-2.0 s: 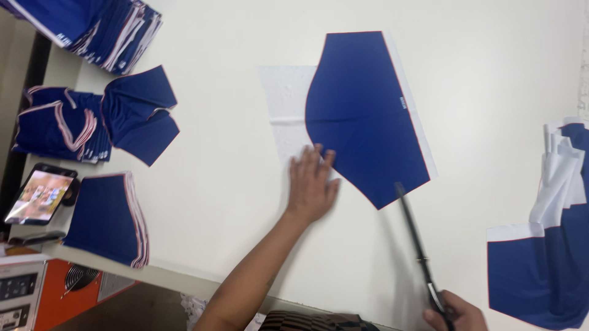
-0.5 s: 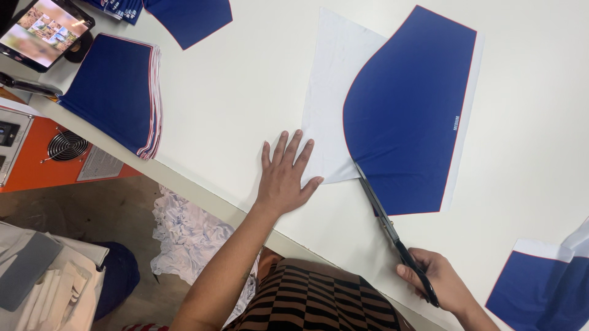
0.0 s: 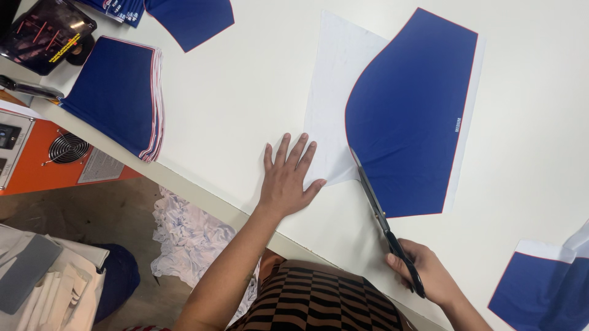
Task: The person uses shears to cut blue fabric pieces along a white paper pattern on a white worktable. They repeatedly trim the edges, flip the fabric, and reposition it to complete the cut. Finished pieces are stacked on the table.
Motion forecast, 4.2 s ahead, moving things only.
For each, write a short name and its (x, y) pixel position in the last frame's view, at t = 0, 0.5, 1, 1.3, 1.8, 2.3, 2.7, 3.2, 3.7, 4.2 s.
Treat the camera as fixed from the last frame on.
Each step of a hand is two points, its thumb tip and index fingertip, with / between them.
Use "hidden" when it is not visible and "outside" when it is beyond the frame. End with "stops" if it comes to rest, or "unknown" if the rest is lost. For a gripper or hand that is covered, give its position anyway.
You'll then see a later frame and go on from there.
large black-handled shears: (384, 221) (375, 217) (364, 200) (361, 199) (355, 201) (346, 175) (340, 177) (328, 184) (318, 165) (315, 165)
white fabric offcut: (329, 103) (328, 104) (329, 96) (328, 94) (328, 92) (326, 89) (328, 86) (326, 87) (332, 81) (331, 80)
left hand: (323, 180)/(312, 144) (324, 181)/(313, 145) (324, 182)/(309, 143) (324, 181)/(309, 143) (321, 178)/(309, 143) (315, 175)/(307, 143) (315, 177)/(307, 144) (311, 134)/(314, 97) (314, 109)/(325, 63) (314, 105)/(325, 61)
right hand: (384, 254)/(395, 267) (373, 254)/(386, 271) (359, 230)/(365, 245) (354, 231)/(362, 247) (345, 233)/(354, 249) (333, 206)/(338, 224) (322, 204)/(327, 223) (306, 208)/(307, 226) (294, 182)/(290, 202) (288, 178)/(284, 199)

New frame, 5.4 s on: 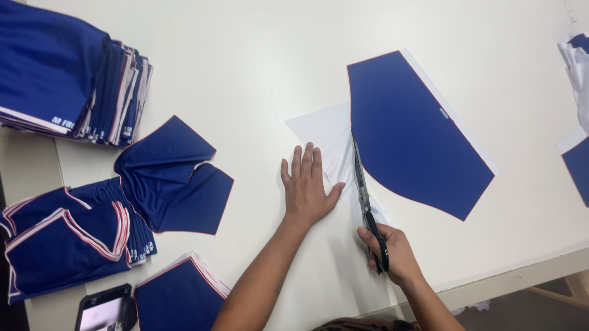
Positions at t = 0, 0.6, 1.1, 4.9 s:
large black-handled shears: (364, 200) (359, 190) (355, 178) hidden
blue fabric sleeve piece: (410, 133) (410, 133) (410, 133) (322, 174)
left hand: (340, 185)/(314, 150) (341, 186)/(314, 150) (340, 186)/(312, 150) (390, 231)/(354, 224)
right hand: (358, 225)/(366, 245) (354, 213)/(356, 234) (345, 200)/(351, 222) unknown

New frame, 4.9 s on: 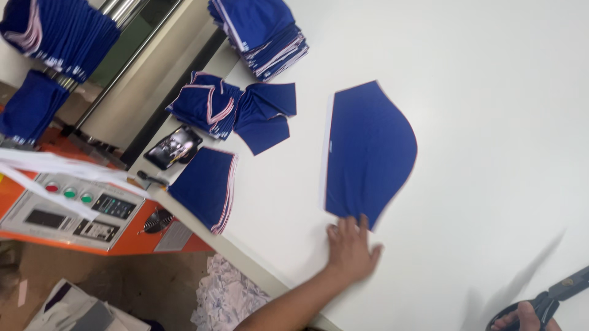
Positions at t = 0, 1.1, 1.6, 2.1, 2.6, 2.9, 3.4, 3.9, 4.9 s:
large black-handled shears: hidden (390, 314) (396, 316) (395, 310) (384, 294) (384, 289) (378, 266) (370, 254) (363, 232)
blue fabric sleeve piece: (370, 152) (369, 177) stops
left hand: (380, 247)/(360, 216) (357, 255)/(355, 250) (356, 253)/(355, 251) (356, 256)/(358, 254) (356, 256)/(358, 252) (355, 256)/(357, 252) (356, 258)/(358, 253) (355, 261)/(360, 254) (360, 263)/(361, 261)

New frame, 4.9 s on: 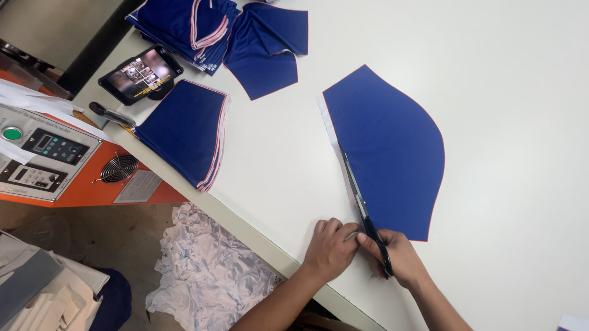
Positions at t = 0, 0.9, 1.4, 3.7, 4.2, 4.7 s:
large black-handled shears: (362, 208) (357, 185) (350, 168) hidden hidden hidden
blue fabric sleeve piece: (389, 152) (389, 152) (389, 152) (380, 151) (370, 160) (370, 160)
blue fabric sleeve piece: (264, 48) (264, 48) (264, 48) (264, 48) (252, 45) (254, 174)
left hand: (356, 241)/(357, 239) (358, 242)/(362, 241) (359, 242)/(364, 239) (321, 152)/(325, 129) (268, 89)/(268, 85) (214, 197)/(213, 189)
right hand: (360, 232)/(369, 250) (356, 205)/(367, 226) (347, 188)/(363, 209) unknown

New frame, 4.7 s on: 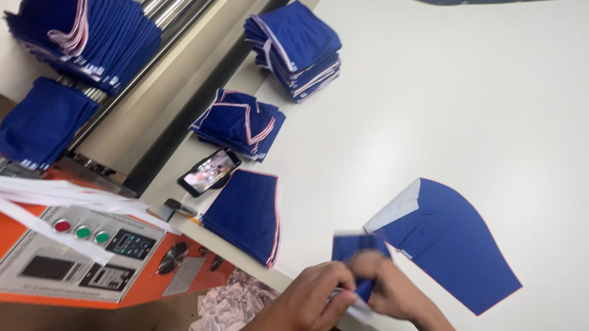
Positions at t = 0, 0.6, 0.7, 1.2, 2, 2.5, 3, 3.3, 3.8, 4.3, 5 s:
blue fabric sleeve piece: (444, 239) (444, 239) (444, 239) (444, 239) (428, 273) (439, 282) (439, 282) (439, 282) (459, 272) (422, 311) (432, 303)
blue fabric sleeve piece: (359, 262) (400, 291) (437, 282) (462, 234) (462, 234) (460, 238) (472, 242) (463, 259) (460, 266) (420, 306) (430, 298)
left hand: (353, 295)/(345, 285) (370, 230)/(363, 221) (392, 205)/(394, 195) (379, 220)/(383, 207) (357, 219)/(360, 208) (381, 212)/(383, 208) (383, 215)/(383, 213) (368, 229)/(370, 225) (359, 244)/(360, 238) (360, 232)/(354, 236) (360, 228)/(356, 226)
right hand: (364, 295)/(350, 272) (466, 330)/(464, 325) (499, 320)/(502, 317) (455, 304)/(466, 297) outside (495, 322)/(500, 319) outside outside outside outside (505, 330)/(502, 330)

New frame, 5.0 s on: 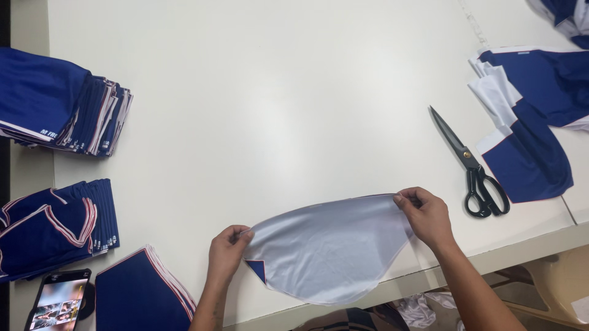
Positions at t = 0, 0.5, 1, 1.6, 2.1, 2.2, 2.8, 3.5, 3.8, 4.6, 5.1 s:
blue fabric sleeve piece: (329, 248) (320, 246) (341, 220) (341, 219) (317, 219) (315, 212) (314, 211) (279, 277) (252, 222) (289, 211) (302, 217)
blue fabric sleeve piece: (329, 242) (320, 239) (341, 215) (341, 214) (321, 210) (317, 207) (317, 207) (283, 271) (257, 217) (291, 210) (306, 212)
left hand: (251, 232)/(250, 232) (236, 241)/(238, 236) (257, 208)/(255, 204) (259, 208)/(254, 205) (302, 220)/(301, 220) (313, 224)/(314, 222) (317, 231)/(313, 222) (256, 275)/(259, 266) (215, 211)/(215, 207) (236, 221)/(241, 214) (297, 259)/(289, 257)
right hand: (397, 197)/(399, 198) (415, 207)/(416, 204) (410, 175)/(415, 175) (414, 170)/(419, 172) (346, 223)/(348, 220) (332, 225)/(333, 222) (335, 234)/(322, 224) (329, 232)/(322, 228) (310, 180)/(298, 172) (317, 256)/(316, 242) (357, 206)/(370, 195)

